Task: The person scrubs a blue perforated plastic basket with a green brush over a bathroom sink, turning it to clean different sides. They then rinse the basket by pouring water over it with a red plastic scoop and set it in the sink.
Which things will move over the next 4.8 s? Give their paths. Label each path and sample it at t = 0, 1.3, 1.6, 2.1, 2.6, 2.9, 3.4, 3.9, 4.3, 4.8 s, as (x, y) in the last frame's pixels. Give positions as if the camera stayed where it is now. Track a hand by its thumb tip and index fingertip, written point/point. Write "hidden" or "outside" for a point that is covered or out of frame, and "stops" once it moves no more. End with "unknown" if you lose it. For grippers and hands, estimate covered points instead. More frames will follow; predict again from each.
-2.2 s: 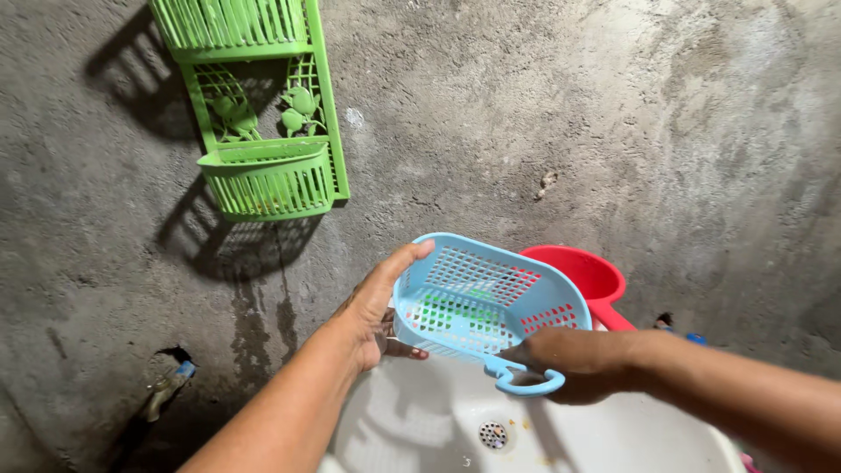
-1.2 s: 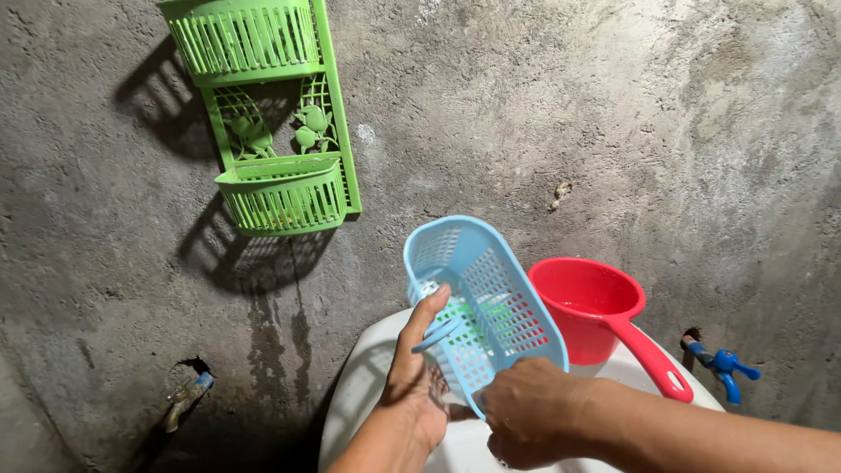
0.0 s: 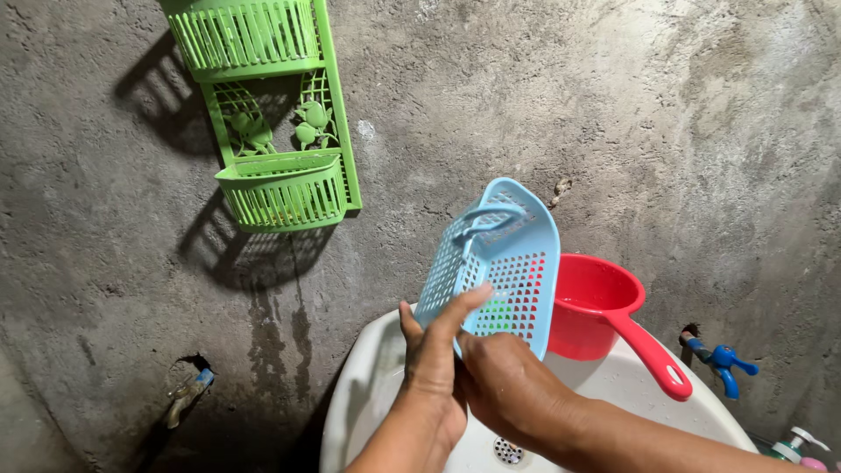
blue perforated plastic basket with hook: (491, 273) (494, 303) (477, 310) (486, 312) (477, 280) (472, 290) (488, 312) (487, 305) (479, 302) (504, 315)
left hand: (481, 296)/(409, 310) (437, 293)/(404, 298) (412, 287)/(403, 294) (420, 286)/(417, 299) (461, 285)/(398, 283) (445, 293)/(432, 294) (457, 286)/(461, 289) (450, 286)/(461, 292) (446, 281)/(455, 294) (474, 297)/(460, 295)
right hand: (458, 374)/(461, 375) (508, 421)/(476, 345) (516, 401)/(492, 336) (483, 431)/(461, 375) (461, 353)/(453, 348) (463, 418)/(447, 393) (471, 406)/(468, 407) (465, 387)/(470, 375) (464, 378)/(468, 375) (464, 317)/(447, 300)

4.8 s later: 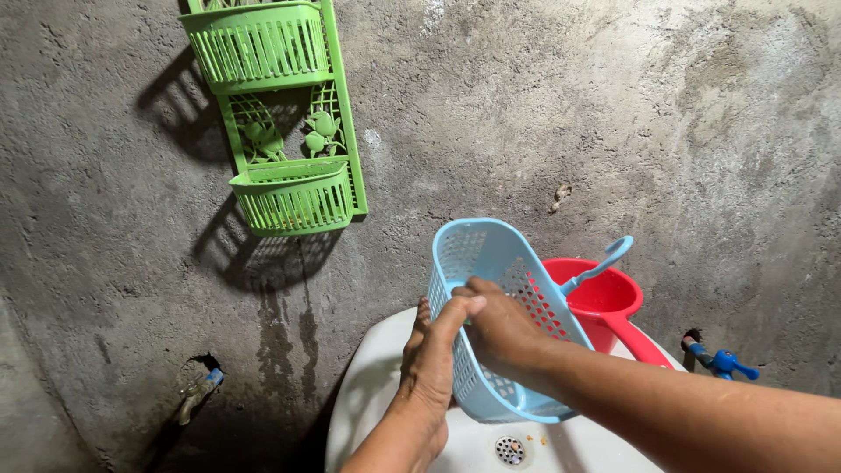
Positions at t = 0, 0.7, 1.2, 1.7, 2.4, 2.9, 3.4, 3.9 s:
blue perforated plastic basket with hook: (503, 315) (512, 314) (494, 308) (507, 307) (507, 306) (492, 306) (495, 297) (508, 306)
left hand: (475, 297)/(461, 297) (476, 298)/(475, 294) (458, 289)/(461, 294) (471, 289)/(480, 297) (477, 293)/(472, 288) (465, 288)/(460, 278) (459, 282)/(465, 288) (458, 286)/(479, 294)
right hand: (466, 319)/(449, 302) (452, 351)/(453, 321) (462, 356)/(458, 320) (449, 350)/(431, 323) (443, 344)/(427, 311) (485, 369)/(481, 362) (468, 367)/(453, 328) (472, 349)/(456, 313)

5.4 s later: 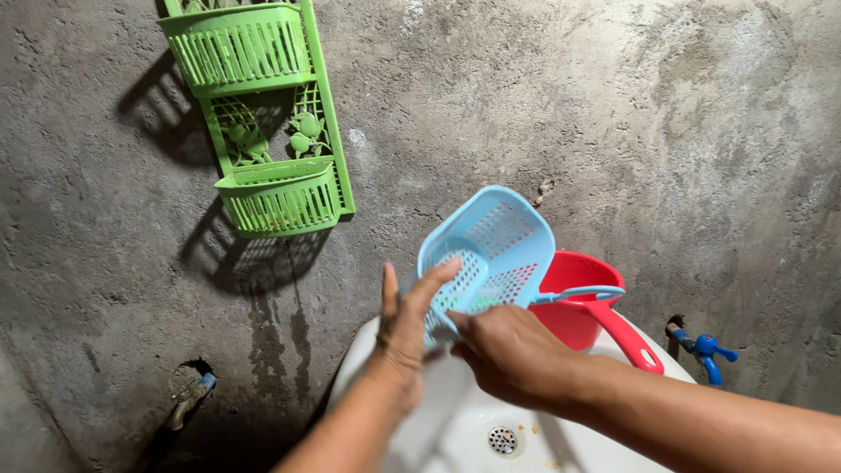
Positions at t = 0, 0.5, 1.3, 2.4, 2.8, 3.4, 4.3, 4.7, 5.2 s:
blue perforated plastic basket with hook: (484, 260) (456, 285) (460, 321) (477, 332) (474, 341) (496, 372) (467, 341) (462, 332) (457, 346)
left hand: (452, 272)/(384, 276) (403, 269)/(356, 272) (416, 274)/(424, 293) (417, 290)/(430, 321) (416, 298)/(425, 334) (457, 316)/(458, 337) (412, 322)/(413, 321) (452, 356)/(463, 366) (416, 327)/(395, 324)
right hand: (459, 350)/(461, 341) (420, 412)/(400, 330) (472, 318)/(452, 318) (546, 292)/(537, 291) (533, 285)/(532, 279) (446, 261)/(437, 265) (475, 291)/(477, 289) (468, 281)/(476, 278) (480, 309)/(487, 300)

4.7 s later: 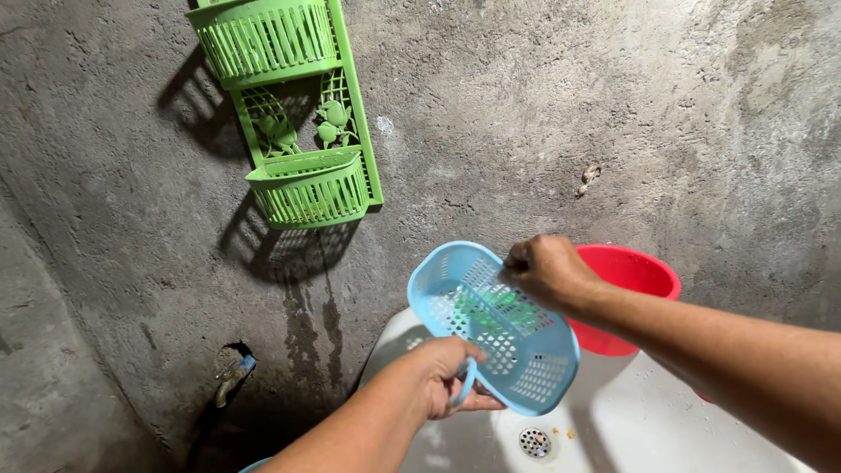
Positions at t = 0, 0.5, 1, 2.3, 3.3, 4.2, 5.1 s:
blue perforated plastic basket with hook: (494, 328) (489, 344) (513, 373) (540, 415) (532, 414) (520, 413) (526, 408)
red plastic water scoop: (623, 292) (623, 292) (623, 292) (615, 298) (558, 277) (551, 278) (542, 274)
left hand: (484, 353)/(495, 363) (445, 322)/(425, 318) (450, 308)/(433, 315) (525, 349)/(533, 356) (516, 340)/(523, 348) (510, 336)/(515, 343) (515, 346)/(519, 352)
right hand: (501, 276)/(510, 272) (513, 306)/(522, 297) (532, 324)/(536, 316) (629, 305)/(622, 333) (582, 307)/(600, 332) (577, 306)/(590, 332) (571, 307)/(589, 328)

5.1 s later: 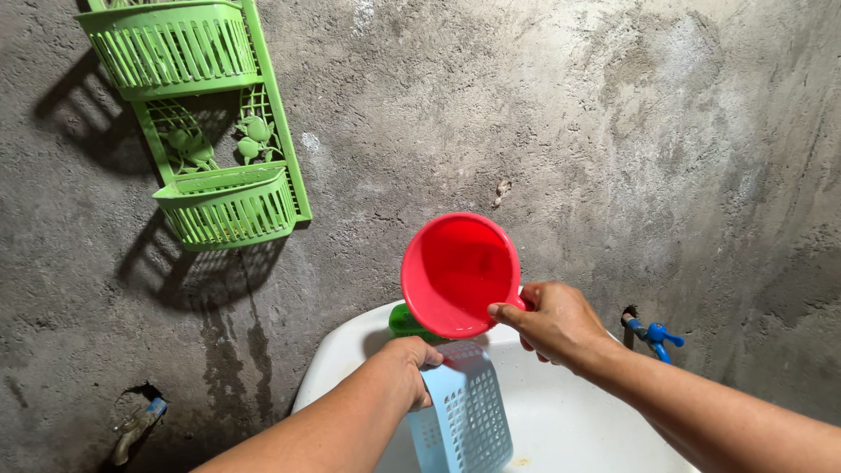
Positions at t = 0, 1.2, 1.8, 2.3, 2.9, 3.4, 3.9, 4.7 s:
blue perforated plastic basket with hook: (460, 410) (479, 416) (462, 424) (463, 426) (469, 425) (426, 435) (411, 444) (404, 468)
red plastic water scoop: (460, 275) (492, 279) (456, 282) (470, 286) (508, 303) (506, 338) (512, 388) (500, 417)
left hand: (447, 352)/(450, 357) (464, 353)/(469, 362) (451, 371)/(454, 380) (444, 373)/(450, 383) (461, 403)/(462, 407) (426, 407)/(427, 400) (420, 414)/(402, 407) (417, 446)/(401, 432)
right hand: (491, 307)/(508, 325) (516, 309)/(537, 328) (493, 315)/(508, 328) (499, 315)/(519, 335) (526, 325)/(543, 346) (540, 349)/(555, 383) (552, 387)/(572, 422) (537, 420)/(561, 455)

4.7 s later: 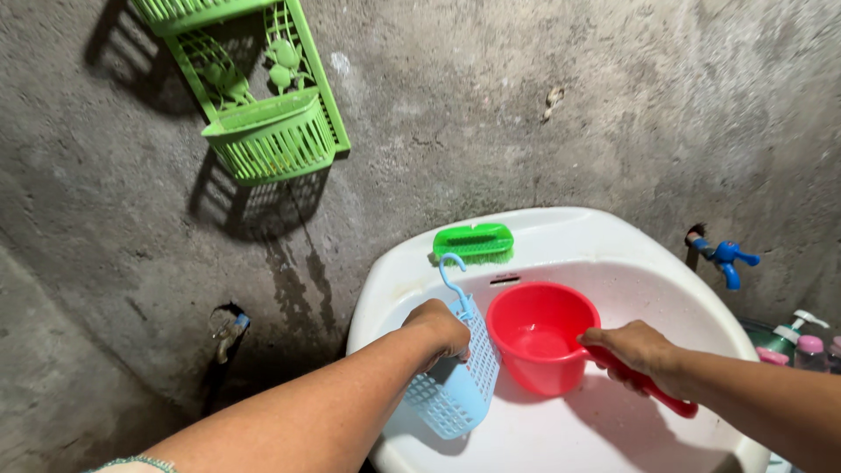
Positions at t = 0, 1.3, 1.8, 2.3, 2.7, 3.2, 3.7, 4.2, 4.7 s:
blue perforated plastic basket with hook: (453, 374) (457, 381) (445, 356) (484, 350) (480, 342) (494, 315) (484, 299) (474, 295) (465, 310)
red plastic water scoop: (543, 334) (526, 342) stops
left hand: (465, 356)/(450, 345) (468, 336)/(468, 334) (457, 316)/(456, 316) (481, 283)/(484, 275) (484, 289)/(487, 272) (491, 288)/(499, 276) (446, 310)/(436, 316) (436, 227)/(423, 241) (452, 229)/(459, 241)
right hand: (582, 337)/(605, 368) (536, 312)/(532, 319) (525, 322)/(518, 321) (460, 259)/(441, 252) (474, 245)/(456, 251) (506, 242)/(483, 273) (502, 238)/(502, 249) (485, 248)/(511, 235) (531, 238)/(510, 262)

